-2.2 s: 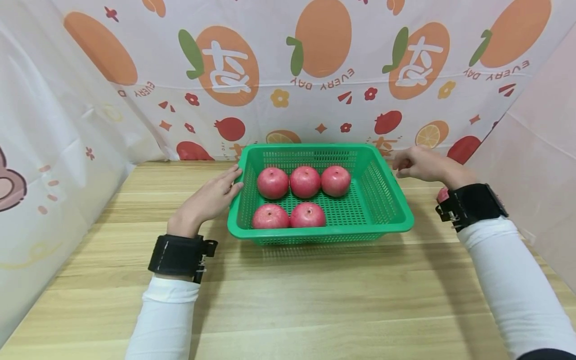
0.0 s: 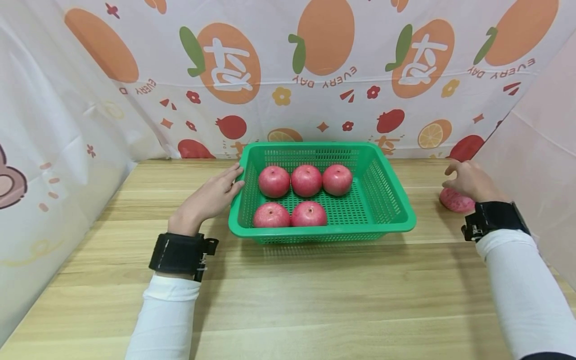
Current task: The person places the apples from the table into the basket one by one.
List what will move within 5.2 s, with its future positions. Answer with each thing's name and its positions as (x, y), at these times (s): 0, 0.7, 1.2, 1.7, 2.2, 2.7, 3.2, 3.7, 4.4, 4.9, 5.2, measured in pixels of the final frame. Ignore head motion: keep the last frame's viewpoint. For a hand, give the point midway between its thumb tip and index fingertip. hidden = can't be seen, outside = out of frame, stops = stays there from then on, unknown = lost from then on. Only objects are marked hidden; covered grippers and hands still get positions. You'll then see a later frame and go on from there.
pink streaked apple: (456, 198) (455, 198) (453, 201) (449, 186) (443, 174) (435, 165) (428, 161) (417, 157) (397, 159) (384, 161) (376, 163)
right hand: (435, 179) (437, 192) (433, 195) (428, 179) (424, 166) (416, 158) (407, 154) (397, 150) (376, 154) (362, 157) (356, 162)

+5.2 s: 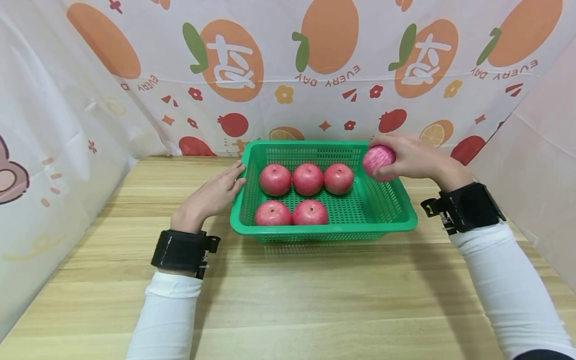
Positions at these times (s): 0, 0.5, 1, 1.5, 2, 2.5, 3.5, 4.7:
pink streaked apple: (380, 163) (371, 168) (363, 176) (360, 181) (357, 182) (352, 184) (352, 193) (353, 206)
right hand: (358, 161) (348, 168) (340, 177) (334, 180) (331, 183) (328, 184) (327, 195) (328, 208)

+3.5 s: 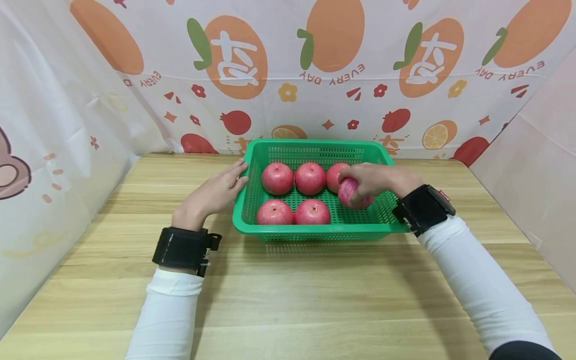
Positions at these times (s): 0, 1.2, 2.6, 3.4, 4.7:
pink streaked apple: (356, 193) (355, 206) stops
right hand: (330, 194) (331, 207) (378, 163) (387, 181) (387, 188)

